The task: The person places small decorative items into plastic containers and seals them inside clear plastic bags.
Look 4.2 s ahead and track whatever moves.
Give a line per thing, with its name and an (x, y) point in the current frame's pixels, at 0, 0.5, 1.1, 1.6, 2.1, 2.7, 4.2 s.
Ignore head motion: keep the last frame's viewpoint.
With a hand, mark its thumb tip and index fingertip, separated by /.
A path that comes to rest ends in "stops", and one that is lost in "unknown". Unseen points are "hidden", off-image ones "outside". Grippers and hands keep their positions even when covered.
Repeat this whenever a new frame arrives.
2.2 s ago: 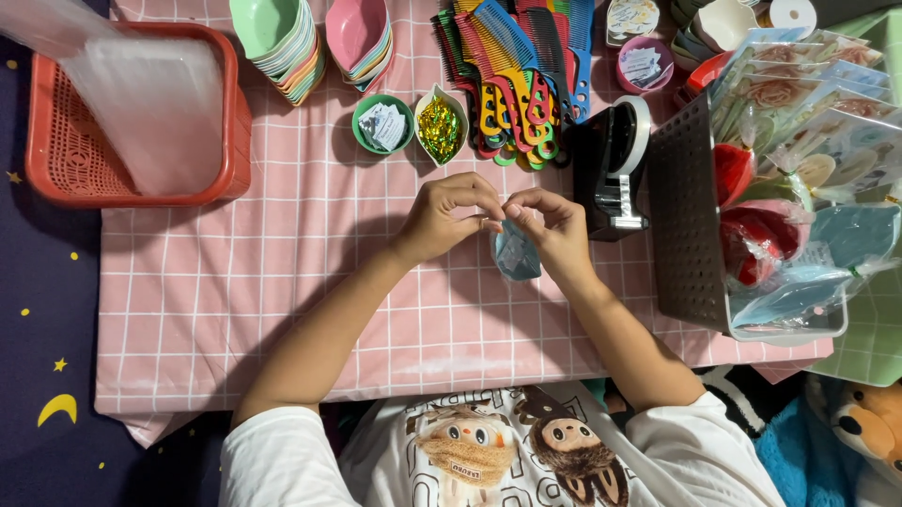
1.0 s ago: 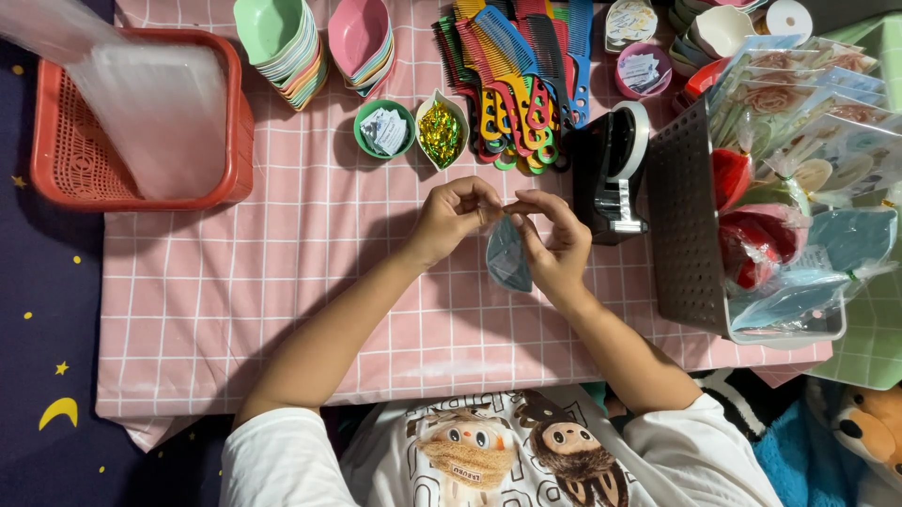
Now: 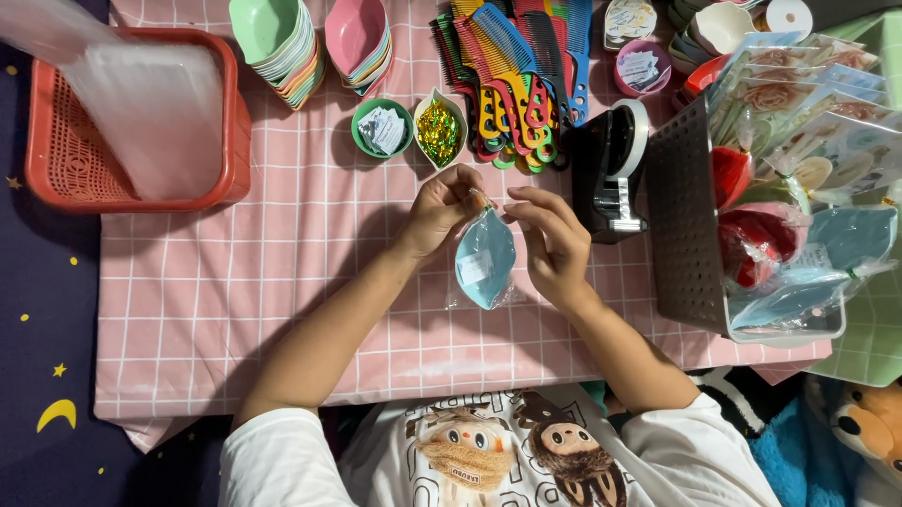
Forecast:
bagged blue leaf-shaped dish: (483, 259) (478, 282) (483, 272) (501, 243) (489, 227) (459, 199) (529, 188)
left hand: (489, 196)/(483, 185) (505, 228)/(497, 212) (503, 220)/(498, 207) (517, 225)/(508, 189) (497, 190)/(492, 185) (446, 151)/(448, 147) (498, 215)/(490, 206)
right hand: (525, 212)/(504, 210) (495, 233)/(500, 225) (502, 224)/(507, 229) (531, 208)/(527, 210) (516, 206)/(518, 190) (496, 222)/(496, 229) (543, 183)/(557, 153)

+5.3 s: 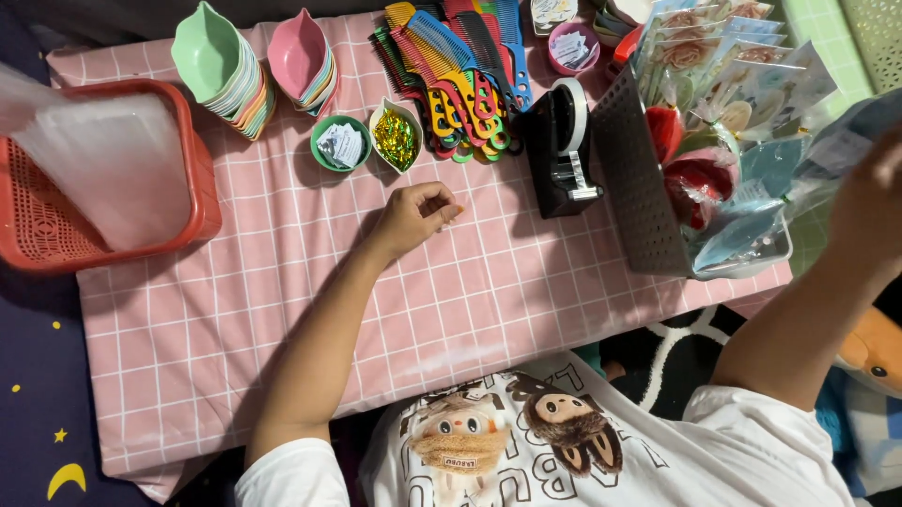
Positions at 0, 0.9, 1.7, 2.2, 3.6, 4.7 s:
clear plastic bag: hidden hidden hidden (8, 113) (460, 228) (454, 255)
left hand: (461, 211)/(455, 212) (463, 211)/(457, 213) (127, 147)/(93, 104) (68, 126)/(91, 121) (440, 205)/(432, 216) (289, 93)/(301, 98)

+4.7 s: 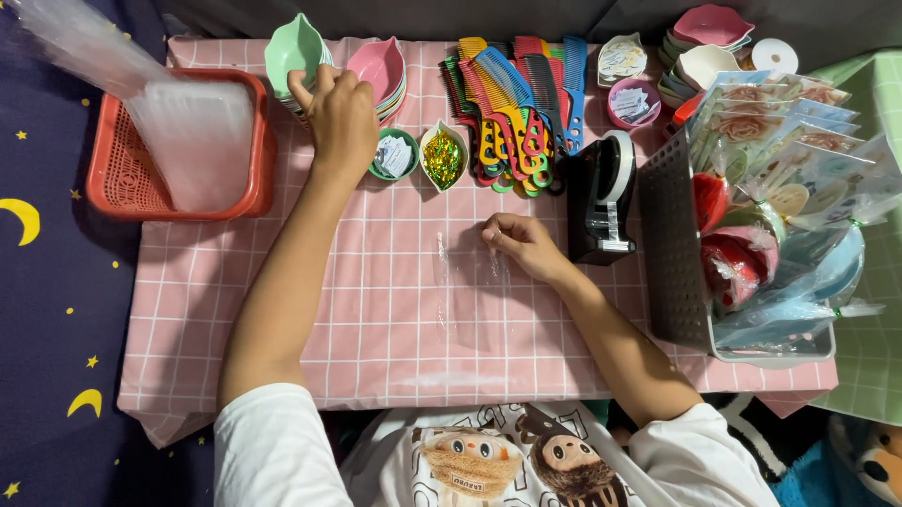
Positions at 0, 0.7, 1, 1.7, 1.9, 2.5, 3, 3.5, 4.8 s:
clear plastic bag: (472, 282) (470, 277) (483, 287) (472, 295) (472, 295) (482, 290) (505, 297) (504, 300) (459, 280)
pink leaf-shaped dish: (375, 68) (477, 199) (502, 229) (521, 242) (521, 242) (523, 242) (512, 234) (501, 244) (468, 240)
left hand: (355, 104)/(364, 110) (442, 209)/(442, 210) (471, 248)/(468, 240) (470, 263)/(474, 242) (470, 254)/(473, 233) (457, 249)/(461, 241) (467, 270)/(472, 270) (477, 273)/(468, 261) (459, 233)/(454, 216)
right hand: (483, 232)/(494, 250) (482, 245)/(482, 244) (503, 222)/(497, 225) (520, 218)/(503, 239) (518, 217)/(500, 240) (525, 219)/(504, 239) (531, 217)/(513, 212) (513, 226)/(498, 216) (477, 264)/(481, 195)

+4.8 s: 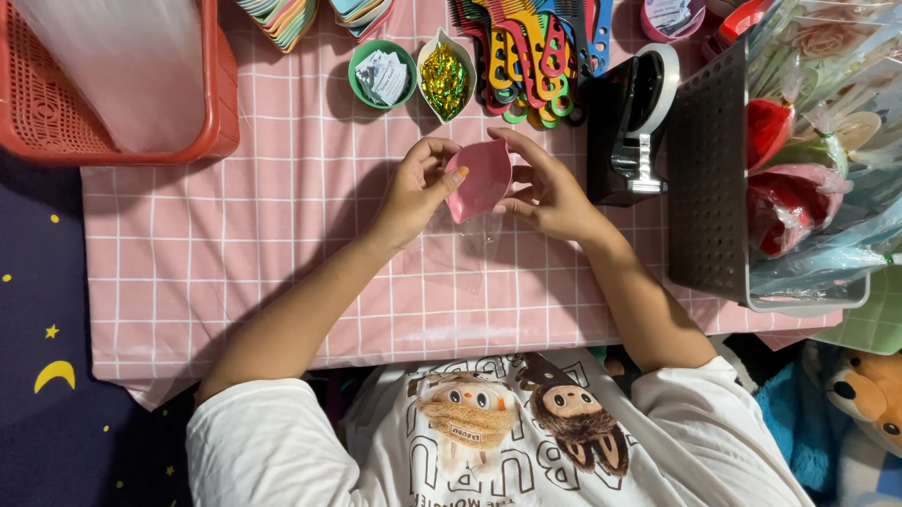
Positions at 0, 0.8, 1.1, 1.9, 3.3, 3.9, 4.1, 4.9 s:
pink leaf-shaped dish: (478, 179) (478, 187) (479, 190) (468, 203) (464, 205) (458, 203) (458, 204) (477, 215)
small white paper label: hidden hidden hidden hidden hidden (373, 49) (460, 122) (470, 185)
left hand: (465, 170)/(458, 149) (463, 158)/(471, 144) (465, 160)/(476, 151) (446, 148)/(461, 135) (385, 79)/(370, 74) (354, 58)/(370, 43) (451, 114)/(450, 107) (470, 166)/(470, 165)
right hand: (490, 208)/(495, 124) (500, 188)/(491, 144) (505, 176)/(493, 139) (496, 166)/(492, 153) (496, 164)/(498, 167) stops

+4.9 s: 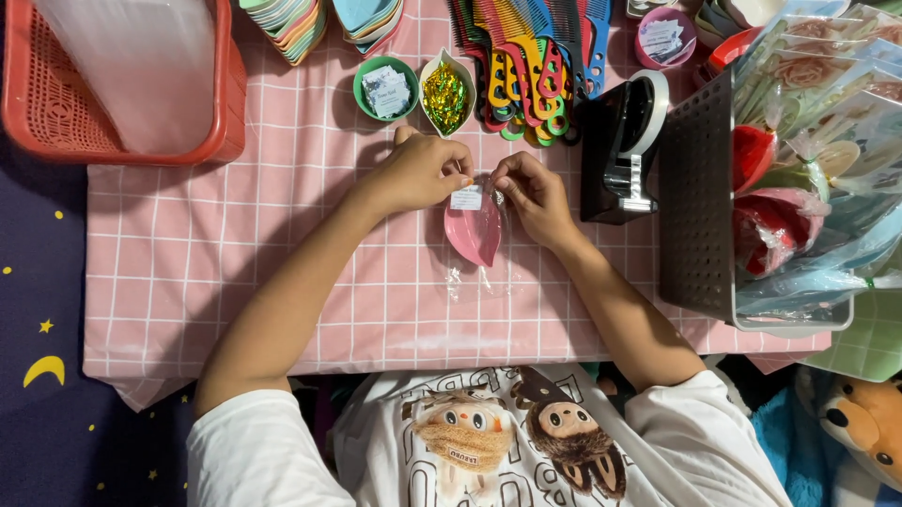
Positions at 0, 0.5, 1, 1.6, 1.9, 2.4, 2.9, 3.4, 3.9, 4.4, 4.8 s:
clear plastic bag: (475, 239) (469, 231) (467, 210) (475, 212) (472, 212) (472, 218) (476, 220) (469, 219) (470, 209) (476, 218) (482, 229)
pink leaf-shaped dish: (472, 228) (470, 218) (472, 202) (482, 204) (478, 208) (475, 215) (480, 220) (471, 222) (472, 212) (477, 224) (485, 235)
small white paper label: (467, 199) (467, 211) (475, 195) (484, 196) (483, 199) (475, 216) (476, 222) (468, 221) (467, 210) (473, 221) (481, 237)
left hand: (468, 181)/(468, 180) (467, 173)/(471, 150) (459, 166)/(462, 147) (471, 173)/(481, 153) (469, 171)/(477, 156) (471, 172)/(474, 164) (476, 178)/(476, 173) (465, 165)/(473, 164) (458, 162)/(461, 151) (485, 176)/(479, 162) (490, 181)/(490, 179)
right hand: (494, 177)/(493, 178) (499, 172)/(499, 173) (518, 163)/(515, 164) (517, 152)/(514, 153) (514, 158)/(510, 147) (511, 157)/(510, 158) (492, 167)/(499, 167) (514, 153)/(530, 135) (487, 167)/(480, 157) (504, 158)/(480, 170) (500, 172)/(483, 192)

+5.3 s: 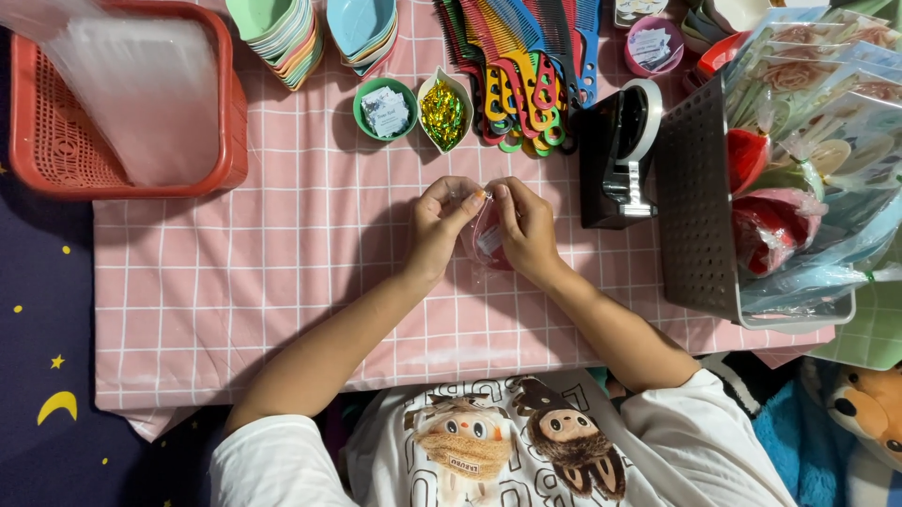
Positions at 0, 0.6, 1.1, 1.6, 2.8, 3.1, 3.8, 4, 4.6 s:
clear plastic bag: (488, 239) (487, 235) (487, 244) (490, 255) (469, 263) (436, 240) stops
pink leaf-shaped dish: (490, 242) (491, 243) (493, 255) (493, 263) (470, 263) (437, 239) stops
small white paper label: (490, 241) hidden hidden hidden (466, 268) (431, 247) stops
left hand: (487, 192)/(483, 186) (485, 193)/(487, 190) (481, 192)/(484, 189) (487, 200)/(482, 194) (477, 237)/(488, 235) (442, 202)/(449, 203) (436, 207)/(453, 205) (437, 203)/(453, 201) (437, 206)/(446, 204)
right hand: (500, 186)/(484, 196) (495, 197)/(493, 211) (481, 209)/(488, 229) (472, 222)/(480, 229) (513, 181)/(493, 196) (488, 188)/(485, 195) (460, 106)/(458, 118) (459, 105)/(457, 111) (446, 82)/(438, 80)

